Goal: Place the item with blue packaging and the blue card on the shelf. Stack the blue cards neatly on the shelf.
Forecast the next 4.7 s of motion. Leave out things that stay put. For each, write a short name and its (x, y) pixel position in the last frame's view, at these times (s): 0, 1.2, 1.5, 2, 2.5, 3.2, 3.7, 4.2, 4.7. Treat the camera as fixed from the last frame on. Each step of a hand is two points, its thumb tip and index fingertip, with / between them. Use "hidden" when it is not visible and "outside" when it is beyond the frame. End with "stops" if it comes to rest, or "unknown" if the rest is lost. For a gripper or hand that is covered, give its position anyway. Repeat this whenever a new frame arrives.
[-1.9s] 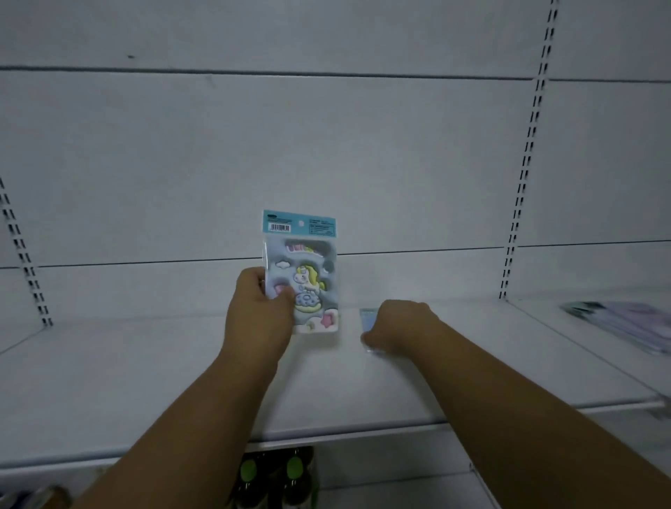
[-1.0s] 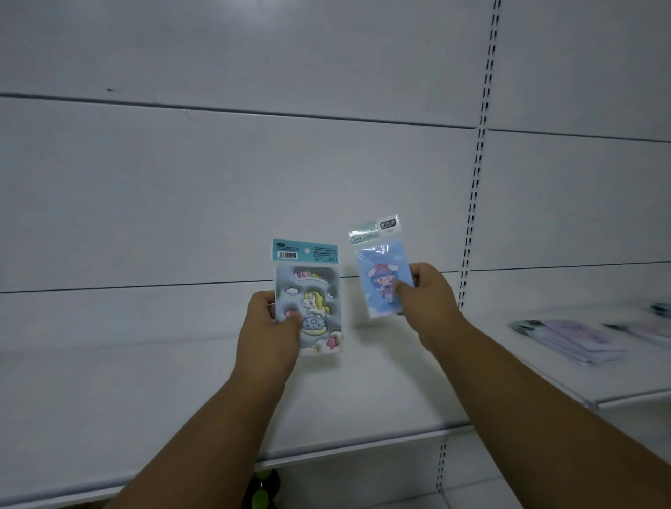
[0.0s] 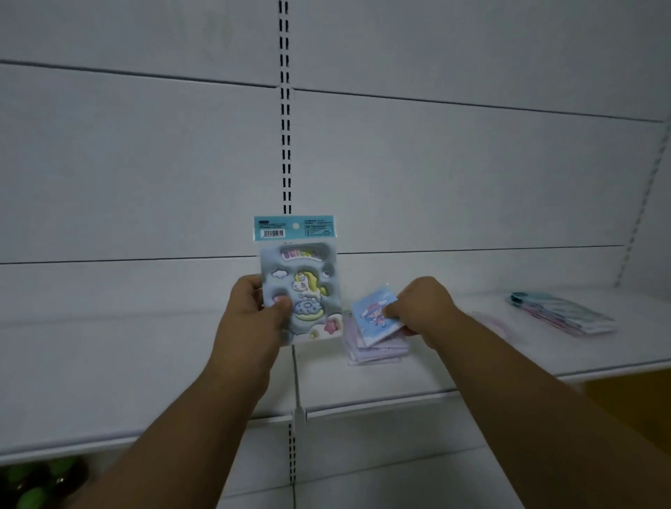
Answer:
unicorn pack with blue header: (300, 280) (578, 284) (568, 292) (555, 311) (564, 306) stops
blue cartoon card: (377, 315) (332, 327) (332, 327) (332, 327) (343, 327) (358, 326) (356, 312) stops
stack of blue and lilac cards: (375, 345) (375, 345) (375, 345) (375, 345) (375, 345) (371, 346) (367, 317) stops
left hand: (287, 294)/(281, 284) (524, 254)/(526, 258) (522, 266)/(516, 269) (513, 284)/(504, 272) (431, 290)/(415, 281) (358, 321)/(342, 332) (362, 332)/(354, 312) (356, 346)/(357, 318) (360, 342)/(363, 325)
right hand: (382, 314)/(397, 315) (618, 277)/(622, 288) (595, 283)/(605, 295) (576, 278)/(578, 273) (460, 258)/(458, 247) (380, 320)/(394, 325) (367, 291)/(374, 289) (381, 304)/(382, 293) (382, 321)/(376, 306)

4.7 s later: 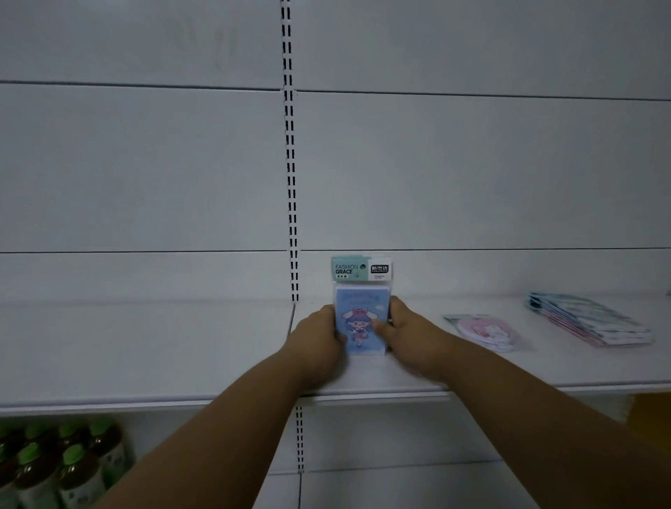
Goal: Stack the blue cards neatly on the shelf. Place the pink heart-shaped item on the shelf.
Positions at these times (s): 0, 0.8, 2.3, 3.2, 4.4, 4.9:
stack of blue and lilac cards: (363, 315) (364, 330) (362, 335) (362, 333) (357, 331) (357, 331)
left hand: (346, 336)/(353, 320) (346, 325)/(342, 326) (339, 336)/(331, 345) (351, 341)/(335, 340) (481, 339)/(459, 340) (473, 338)/(456, 341)
right hand: (370, 317)/(367, 301) (377, 314)/(388, 333) (384, 343)/(397, 349) (385, 336)/(398, 344) (517, 342)/(525, 340) (516, 343)/(527, 347)

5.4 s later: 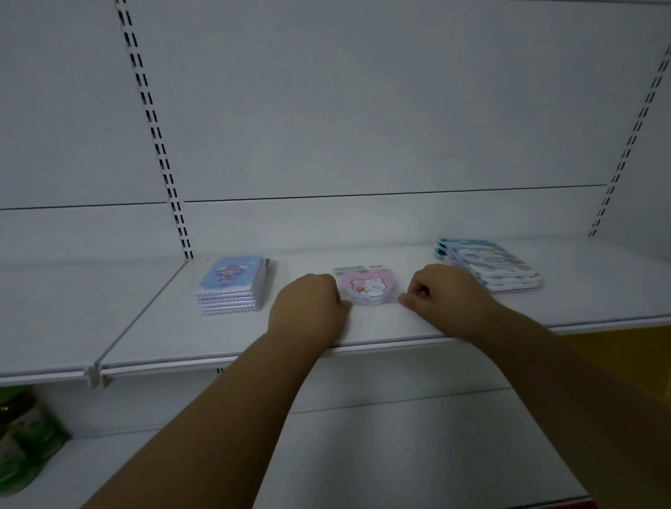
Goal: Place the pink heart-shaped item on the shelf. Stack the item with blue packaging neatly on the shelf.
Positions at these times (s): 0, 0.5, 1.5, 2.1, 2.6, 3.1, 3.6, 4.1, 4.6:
unicorn pack with blue header: (490, 258) (490, 258) (490, 258) (485, 257) (501, 239) (520, 244) (514, 246) (501, 229) (499, 243)
stack of packs with blue headers: (489, 267) (489, 267) (489, 267) (490, 268) (503, 240) (523, 246) (516, 247) (503, 230) (501, 244)
pink heart-shaped item: (366, 285) (361, 285) (348, 286) stops
left hand: (347, 293)/(331, 295) (347, 293)/(329, 287) (455, 269)/(437, 264) (492, 264)/(460, 271) (507, 273)/(469, 233) (522, 271)/(500, 243) (499, 278)/(486, 252) (478, 261)/(468, 239) (476, 271)/(478, 259)
right hand: (398, 292)/(414, 298) (392, 293)/(401, 287) (502, 233)/(504, 233) (491, 251)/(494, 254) (507, 226)/(507, 204) (531, 222)/(521, 215) (529, 244)/(518, 223) (519, 227)/(512, 216) (516, 240)/(507, 228)

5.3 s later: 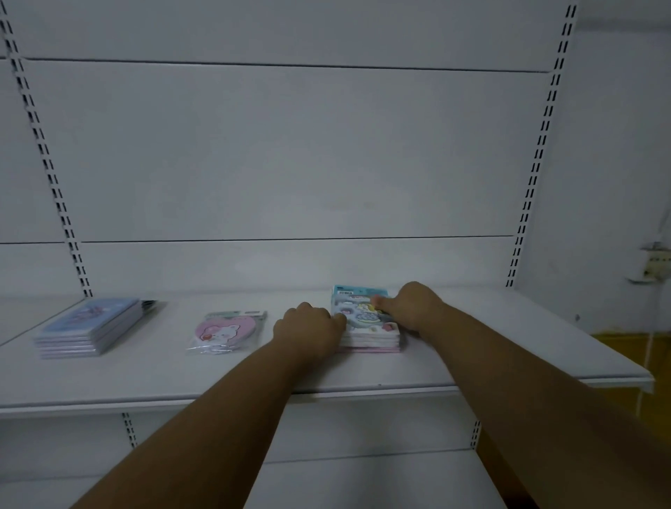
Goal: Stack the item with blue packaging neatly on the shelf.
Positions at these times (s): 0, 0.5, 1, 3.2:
left hand: (337, 326)/(328, 316) (335, 341)/(324, 344) (331, 338)/(323, 348) (322, 305)/(315, 318)
right hand: (370, 293)/(394, 309) (390, 345)/(404, 343) (389, 341)/(403, 343) (402, 299)/(398, 313)

